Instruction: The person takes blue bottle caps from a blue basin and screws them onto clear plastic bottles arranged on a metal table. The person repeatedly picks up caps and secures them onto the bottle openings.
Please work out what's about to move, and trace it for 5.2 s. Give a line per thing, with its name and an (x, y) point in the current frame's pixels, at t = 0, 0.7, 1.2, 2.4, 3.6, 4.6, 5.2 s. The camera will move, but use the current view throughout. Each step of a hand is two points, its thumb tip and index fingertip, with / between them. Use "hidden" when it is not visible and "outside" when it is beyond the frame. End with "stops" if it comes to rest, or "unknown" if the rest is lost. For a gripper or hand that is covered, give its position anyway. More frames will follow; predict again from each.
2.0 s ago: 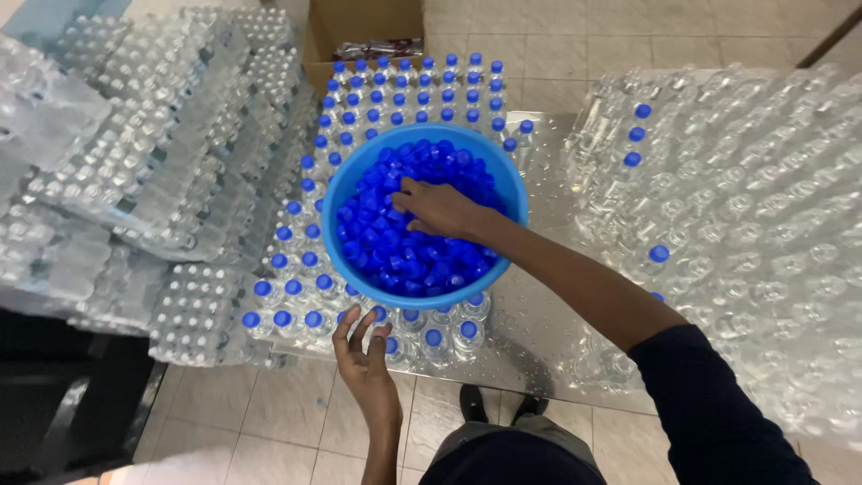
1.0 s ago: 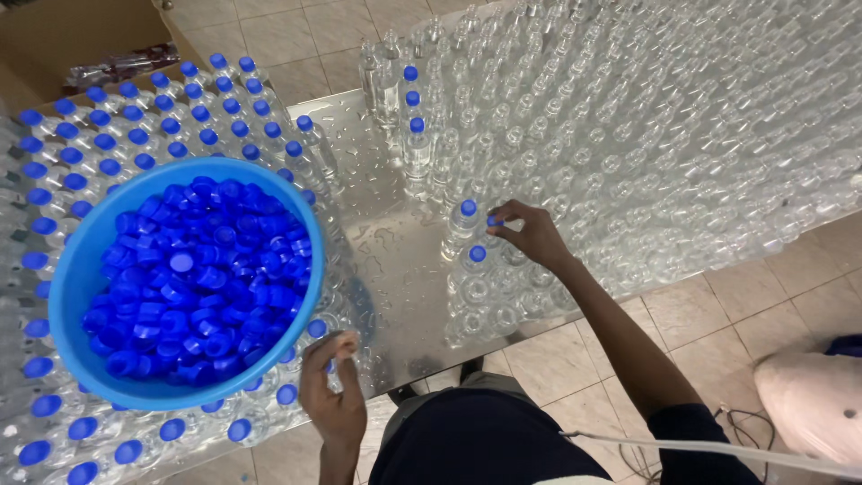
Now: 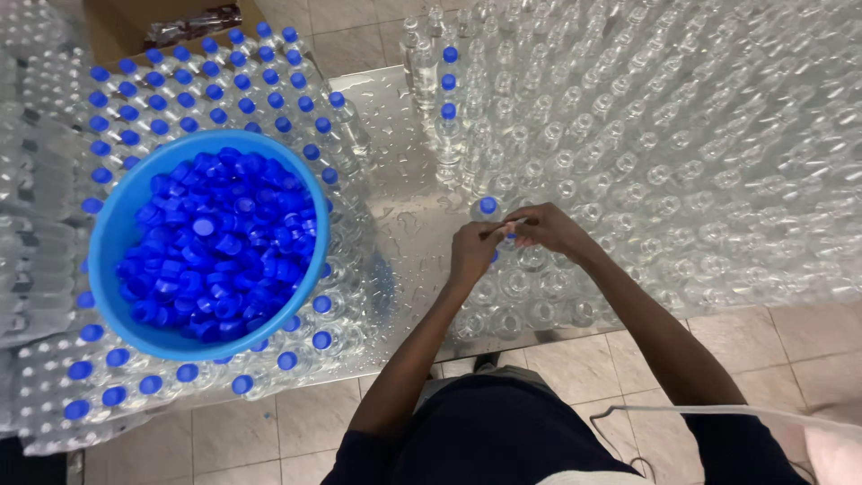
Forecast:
blue bottle cap: hidden hidden (432, 264) (499, 188) (501, 180) stops
blue bottle cap: hidden hidden hidden hidden (463, 271) (521, 209) (525, 204)
left hand: (507, 225)/(508, 222) (286, 244)/(283, 215) (434, 274)/(430, 241) (233, 309)/(228, 289) (457, 276)/(462, 259) (228, 278)/(218, 260) (286, 237)/(275, 239)
right hand: (505, 225)/(500, 219) (493, 215)/(495, 204) (430, 280)/(422, 246) (493, 188)/(486, 182) (462, 289)/(459, 254) (519, 206)/(509, 201) (513, 219)/(510, 192)

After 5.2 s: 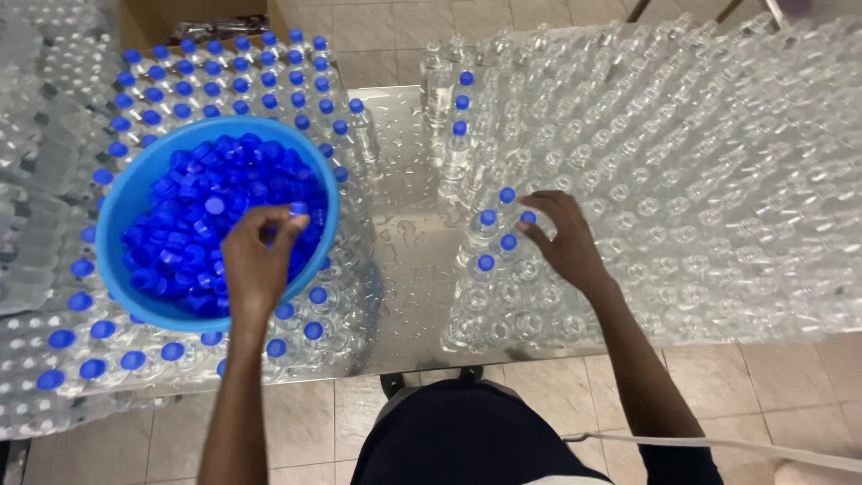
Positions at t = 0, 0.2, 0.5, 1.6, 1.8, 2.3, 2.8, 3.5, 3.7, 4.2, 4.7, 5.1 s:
blue bottle cap: (298, 209) (467, 291) (519, 271) (532, 263) (532, 262) (529, 272) (529, 264) stops
left hand: (307, 217)/(295, 218) (465, 293)/(466, 286) (460, 318)/(460, 310) (407, 407)/(397, 420) (401, 401)/(393, 411) (205, 275)/(219, 252) (206, 227)/(189, 219) (467, 293)/(458, 271) (414, 283)/(410, 266) (230, 262)/(226, 244) (255, 249)/(257, 232) (462, 286)/(450, 271)
right hand: (519, 227)/(519, 202) (468, 302)/(462, 274) (514, 284)/(515, 262) (535, 265)/(523, 260) (535, 265)/(523, 262) (528, 279)/(526, 263) (539, 308)/(538, 292) (504, 297)/(508, 273) (511, 300)/(512, 281) (509, 297)/(501, 284) (501, 287)/(498, 275) (467, 302)/(466, 273)

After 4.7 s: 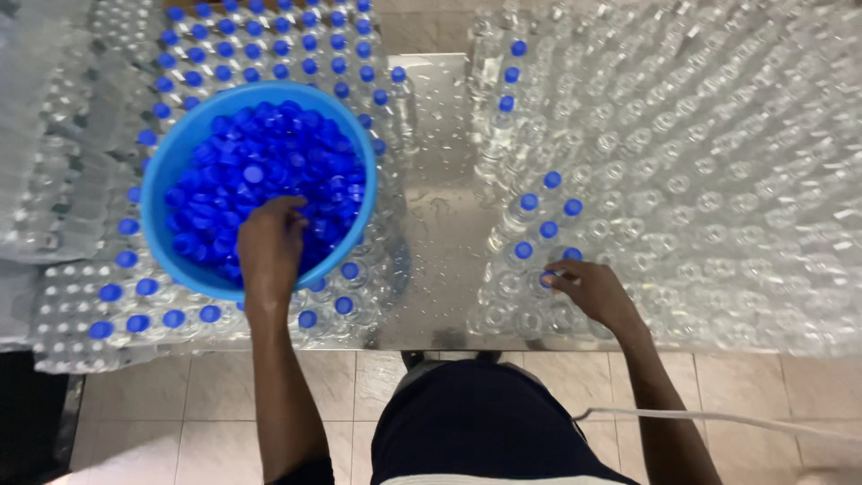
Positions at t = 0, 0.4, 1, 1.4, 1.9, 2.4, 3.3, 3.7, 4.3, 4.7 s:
left hand: (302, 222)/(305, 205) (510, 279)/(498, 262) (509, 286)/(510, 273) (505, 285)/(512, 271) (493, 283)/(498, 262) (329, 223)/(324, 204) (505, 259)/(498, 239) (441, 266)/(439, 253) (281, 193)/(296, 166) (289, 168)/(292, 165)
right hand: (546, 280)/(543, 267) (513, 296)/(515, 266) (514, 296)/(514, 275) (518, 285)/(512, 274) (518, 287)/(511, 276) (541, 289)/(536, 275) (596, 237)/(603, 217) (606, 225)/(601, 218) (603, 231)/(592, 227) (613, 236)/(621, 211)

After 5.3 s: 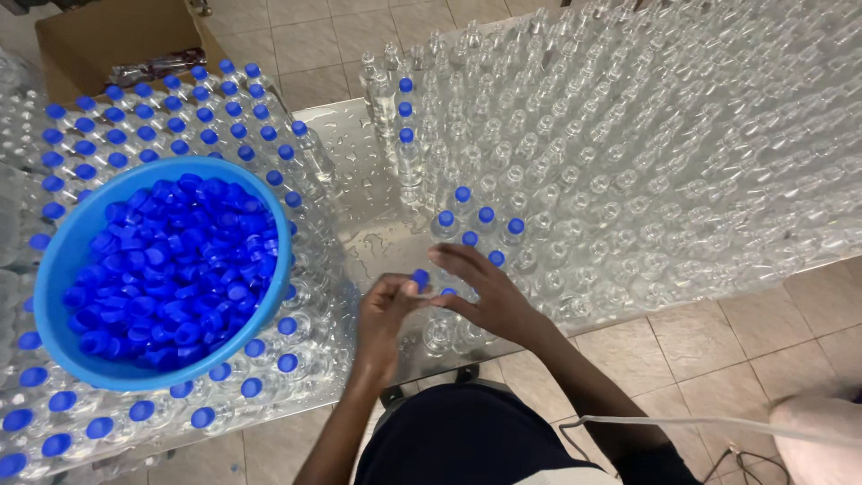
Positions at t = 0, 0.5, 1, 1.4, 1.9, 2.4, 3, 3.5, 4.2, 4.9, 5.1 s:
blue bottle cap: (420, 279) (454, 160) (449, 170) stops
blue bottle cap: hidden hidden hidden hidden hidden (425, 283) (486, 174) (486, 181) (484, 177) stops
blue bottle cap: hidden hidden hidden hidden hidden hidden hidden hidden (187, 207) (520, 189) (515, 192)
left hand: (414, 280)/(417, 284) (367, 309)/(366, 289) (194, 361)/(197, 352) (187, 264)/(185, 245) (179, 239)/(154, 227) (424, 296)/(396, 246) (349, 328)/(341, 300) (173, 304)/(167, 289) (186, 209)/(180, 205) (371, 306)/(369, 279) (297, 335)/(297, 314)
right hand: (431, 301)/(430, 255) (444, 168)/(446, 156) (440, 168)/(442, 166) (443, 170)/(436, 166) (439, 165)/(438, 159) (424, 311)/(406, 283) (478, 189)/(482, 170) (481, 179)/(475, 178) (476, 198)/(474, 171) (506, 200)/(515, 186) (502, 203)/(508, 189)

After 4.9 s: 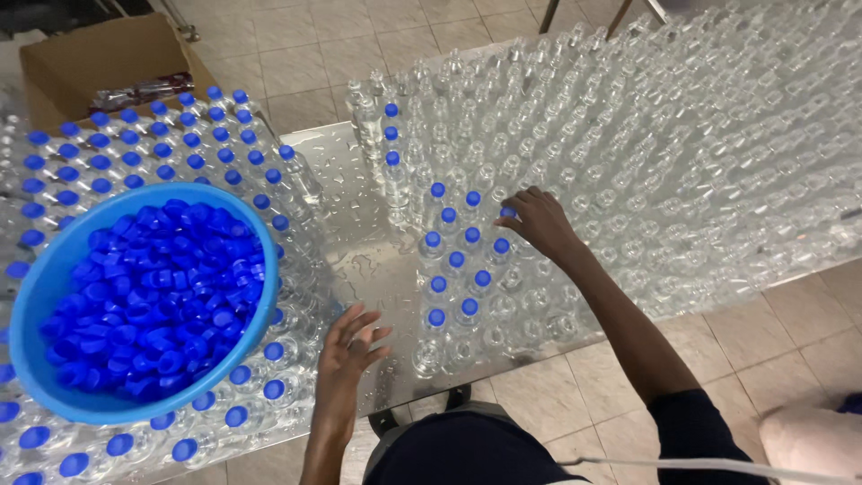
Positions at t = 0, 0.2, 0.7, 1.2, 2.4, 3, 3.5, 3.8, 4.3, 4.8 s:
blue bottle cap: hidden hidden hidden hidden hidden hidden hidden hidden (444, 196) (453, 167)
left hand: (365, 332)/(362, 304) (290, 363)/(290, 341) (150, 316)/(149, 300) (208, 245)/(201, 224) (300, 343)/(297, 328) (178, 332)/(176, 321) (130, 244)/(131, 227) (212, 228)/(209, 223) (403, 284)/(393, 263) (282, 369)/(282, 359)
right hand: (494, 223)/(502, 209) (491, 225)/(496, 211) (491, 217)/(489, 216) (489, 214)/(493, 207) (414, 170)/(408, 159) (411, 164)/(405, 161) (410, 163)/(408, 158) (412, 214)/(403, 183) (436, 206)/(433, 191) (443, 182)/(441, 165)

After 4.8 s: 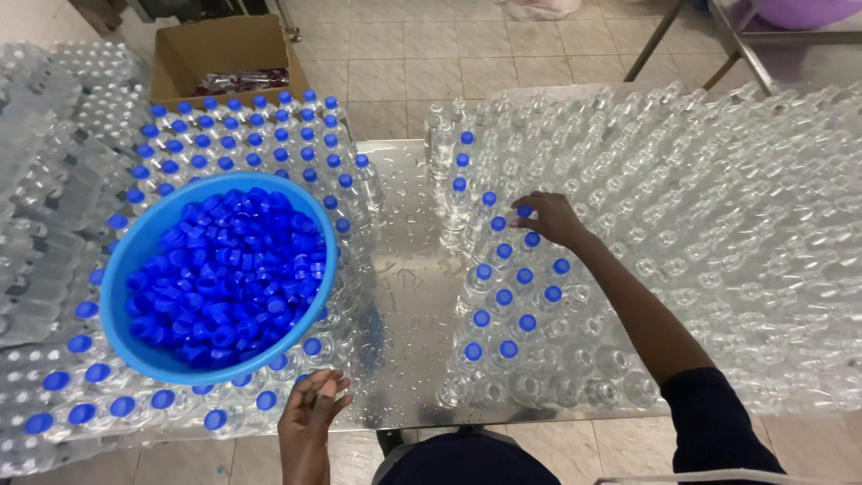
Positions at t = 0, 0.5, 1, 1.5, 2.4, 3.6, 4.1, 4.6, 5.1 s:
blue bottle cap: hidden hidden hidden hidden (466, 313) (559, 243) (561, 240) (572, 235) (572, 235)
blue bottle cap: hidden hidden hidden hidden hidden hidden hidden (497, 322) (588, 286)
left hand: (330, 386)/(331, 375) (289, 356)/(293, 346) (182, 277)/(184, 273) (208, 267)/(198, 256) (466, 321)/(455, 311) (218, 334)/(213, 326) (198, 249)/(198, 246) (497, 347)/(496, 333) (457, 367)/(448, 349)
right hand: (511, 225)/(512, 208) (512, 206)/(513, 209) (513, 209)/(511, 211) (506, 215)/(506, 209) (487, 334)/(478, 288) (560, 243)/(549, 238) (558, 240)/(560, 226) (495, 349)/(484, 328) (581, 297)/(579, 280)

